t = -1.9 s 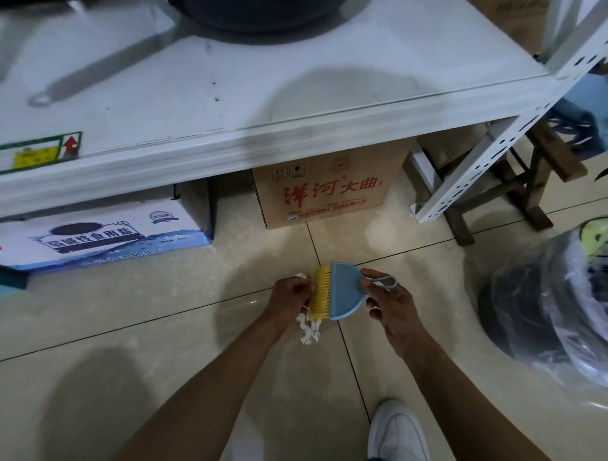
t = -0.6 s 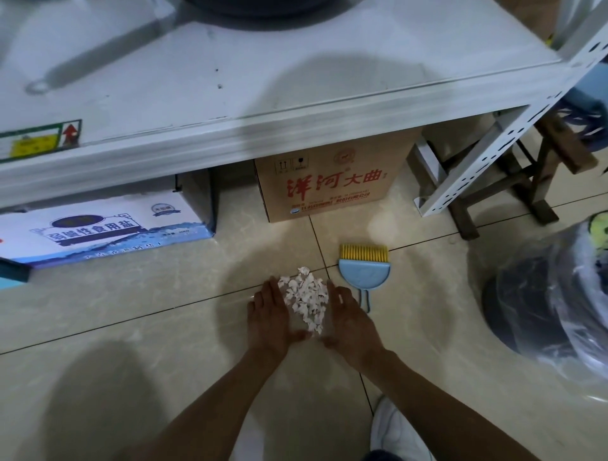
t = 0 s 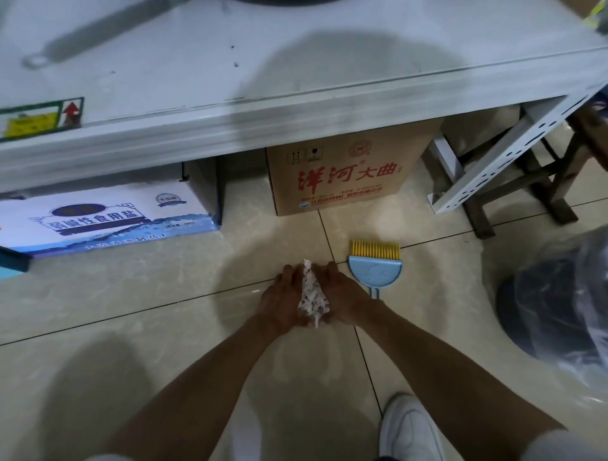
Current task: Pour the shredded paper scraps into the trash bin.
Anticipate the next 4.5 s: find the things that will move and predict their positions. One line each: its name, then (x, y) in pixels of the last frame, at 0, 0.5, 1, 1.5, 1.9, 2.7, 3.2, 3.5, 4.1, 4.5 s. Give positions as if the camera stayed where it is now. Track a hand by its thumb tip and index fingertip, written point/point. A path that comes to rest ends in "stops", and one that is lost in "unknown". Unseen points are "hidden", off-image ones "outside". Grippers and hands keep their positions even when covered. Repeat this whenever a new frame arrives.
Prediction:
white shredded paper scraps: (313, 297) (311, 299) (314, 300) (318, 307) (314, 289) (350, 243) (589, 224) outside outside outside
left hand: (317, 325)/(304, 263) (314, 322)/(303, 259) (316, 315)/(307, 271) (317, 329)/(311, 280) (312, 294)/(312, 285) (343, 242)/(338, 247) (590, 220)/(569, 217) outside outside outside
right hand: (317, 322)/(312, 262) (320, 325)/(309, 264) (319, 321)/(311, 265) (323, 327)/(312, 276) (313, 299)/(311, 284) (350, 248)/(354, 246) (572, 228)/(598, 239) outside outside outside

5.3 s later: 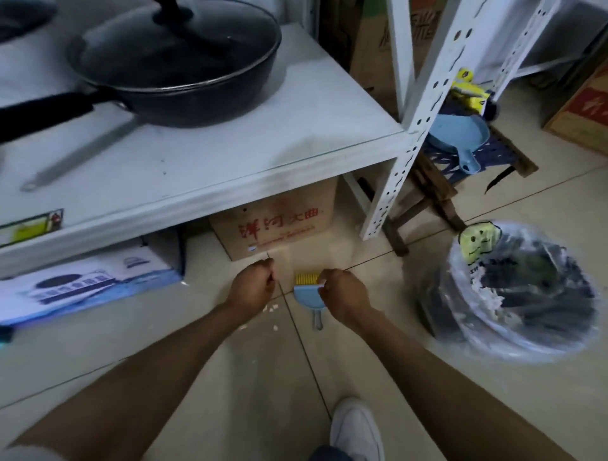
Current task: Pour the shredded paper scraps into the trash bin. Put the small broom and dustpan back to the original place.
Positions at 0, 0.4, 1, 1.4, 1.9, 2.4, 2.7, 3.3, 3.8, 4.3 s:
left hand: (271, 280)/(272, 279) (263, 331)/(261, 302) (263, 314)/(263, 317) (261, 324)/(260, 325) (257, 313)/(255, 317) (253, 312)/(251, 315) (252, 312)/(253, 314) (251, 312)/(251, 316) (247, 300)/(246, 301) (334, 257)/(331, 261)
right hand: (324, 288)/(319, 282) (276, 337)/(277, 301) (267, 316)/(270, 315) (275, 328)/(271, 322) (280, 316)/(282, 319) (280, 318)/(277, 314) (267, 315)/(269, 316) (273, 315)/(270, 316) (291, 288)/(290, 289) (352, 255)/(351, 260)

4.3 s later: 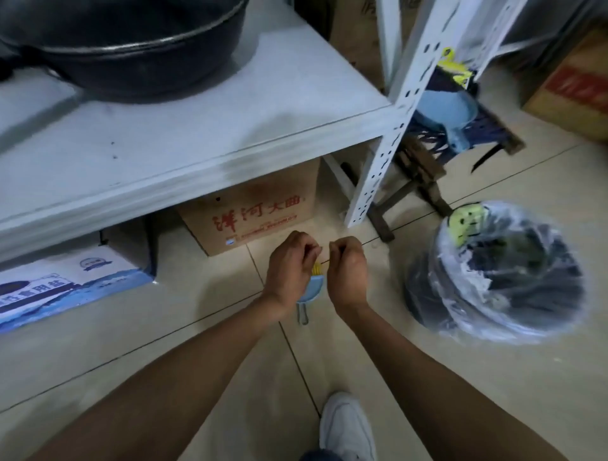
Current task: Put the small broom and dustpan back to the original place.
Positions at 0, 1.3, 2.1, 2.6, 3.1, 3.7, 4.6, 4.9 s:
small blue hand broom with yellow bristles: (313, 284) (313, 284) (313, 284) (299, 283) (300, 280) (383, 218) (460, 95) (452, 108)
left hand: (316, 248)/(312, 252) (495, 250)/(494, 249) (313, 273)/(310, 273) (297, 304)/(291, 302) (305, 314)/(302, 313) (374, 248)/(379, 250) (462, 125)/(467, 132) (456, 132)/(459, 138)
right hand: (335, 244)/(334, 250) (527, 273)/(518, 273) (364, 272)/(364, 268) (309, 302)/(315, 300) (310, 304)/(319, 297) (384, 250)/(381, 252) (470, 126)/(458, 128) (463, 137)/(454, 145)

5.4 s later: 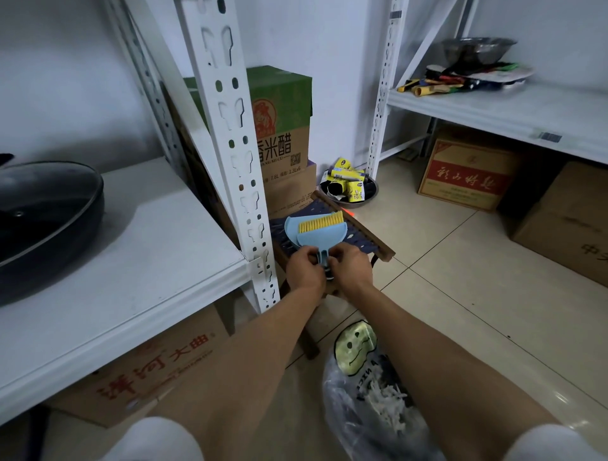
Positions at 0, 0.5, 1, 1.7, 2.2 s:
trash bin with clear plastic liner: (380, 399) (380, 399) (380, 399) (400, 412) (362, 407)
left hand: (318, 266)/(320, 252) (322, 264)/(328, 257) (333, 281)/(335, 275) (326, 393)/(316, 381) (302, 406)/(287, 387)
right hand: (331, 258)/(330, 254) (331, 263)/(323, 251) (348, 281)/(347, 270) (471, 397)/(482, 395) (436, 405)/(444, 393)

